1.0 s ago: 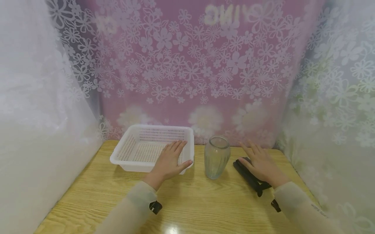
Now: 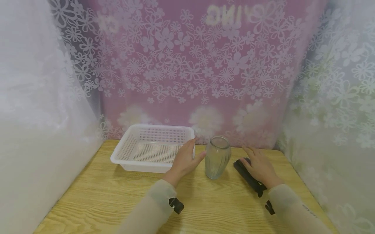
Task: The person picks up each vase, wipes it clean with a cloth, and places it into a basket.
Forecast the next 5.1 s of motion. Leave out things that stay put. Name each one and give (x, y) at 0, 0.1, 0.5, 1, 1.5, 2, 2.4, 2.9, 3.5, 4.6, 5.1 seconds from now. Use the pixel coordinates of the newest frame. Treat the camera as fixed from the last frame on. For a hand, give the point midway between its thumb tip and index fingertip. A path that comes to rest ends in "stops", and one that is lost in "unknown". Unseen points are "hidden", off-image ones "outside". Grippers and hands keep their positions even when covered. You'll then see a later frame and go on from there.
clear ribbed glass vase: (217, 158) (217, 158) (217, 158) (217, 158) (217, 158) (218, 158) (217, 158) (216, 160) (215, 163) (214, 165) (213, 166)
dark gray folded cloth: (251, 177) (251, 177) (251, 177) (251, 177) (250, 177) (249, 175) (248, 176) (248, 176) (248, 169) (236, 155) (232, 154)
left hand: (207, 144) (208, 143) (213, 139) (217, 137) (220, 138) stops
right hand: (245, 153) (245, 152) (246, 153) (247, 155) (246, 160) (245, 164) (246, 165) (246, 163) (245, 153) (239, 136) (236, 139)

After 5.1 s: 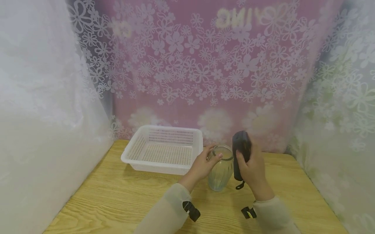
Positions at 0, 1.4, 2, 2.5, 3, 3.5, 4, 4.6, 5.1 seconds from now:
dark gray folded cloth: (241, 156) (235, 163) (236, 167) (234, 174) (230, 180) (230, 182) (237, 175) (243, 163) (238, 159)
right hand: (245, 142) (245, 151) (245, 153) (243, 160) (238, 162) (236, 164) (246, 159) (255, 145) (246, 143)

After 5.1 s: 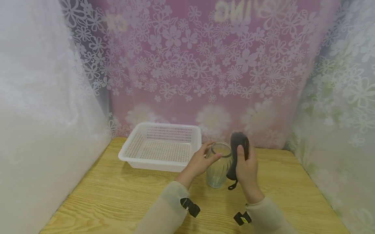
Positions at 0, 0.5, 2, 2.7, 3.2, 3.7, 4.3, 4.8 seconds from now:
dark gray folded cloth: (237, 156) (232, 156) (234, 165) (230, 176) (228, 179) (230, 179) (241, 166) (244, 155)
right hand: (245, 140) (239, 142) (245, 149) (241, 159) (237, 161) (240, 161) (254, 149) (255, 139)

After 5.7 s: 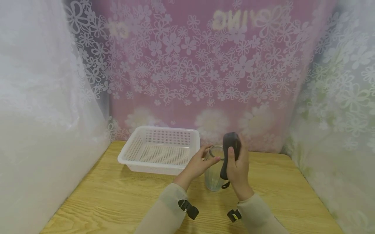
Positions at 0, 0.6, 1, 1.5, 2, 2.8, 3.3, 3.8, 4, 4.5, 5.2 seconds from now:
dark gray folded cloth: (230, 155) (231, 158) (232, 162) (232, 168) (229, 175) (227, 181) (227, 181) (232, 175) (236, 169) (241, 160) (235, 153)
right hand: (238, 141) (240, 144) (242, 147) (245, 153) (240, 160) (231, 163) (231, 162) (241, 159) (246, 154) (254, 143) (243, 138)

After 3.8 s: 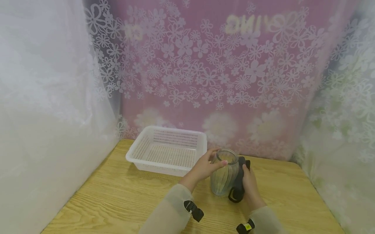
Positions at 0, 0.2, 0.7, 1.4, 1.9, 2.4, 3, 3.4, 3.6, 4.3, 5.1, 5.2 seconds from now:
dark gray folded cloth: (239, 180) (243, 174) (249, 166) (243, 158) (237, 156) (239, 158) (241, 164) (241, 169) (240, 172) (236, 181) stops
right hand: (248, 164) (254, 159) (263, 149) (252, 143) (247, 143) (248, 144) (252, 149) (252, 154) (252, 157) (245, 164) stops

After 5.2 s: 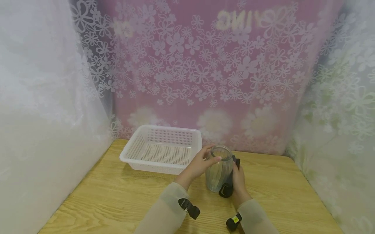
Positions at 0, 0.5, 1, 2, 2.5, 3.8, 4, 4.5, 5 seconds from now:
dark gray folded cloth: (231, 179) (235, 174) (239, 169) (242, 162) (235, 157) (233, 165) (232, 170) (228, 177) (228, 179)
right hand: (238, 161) (244, 158) (252, 153) (252, 146) (244, 143) (244, 151) (244, 154) (239, 162) (238, 163)

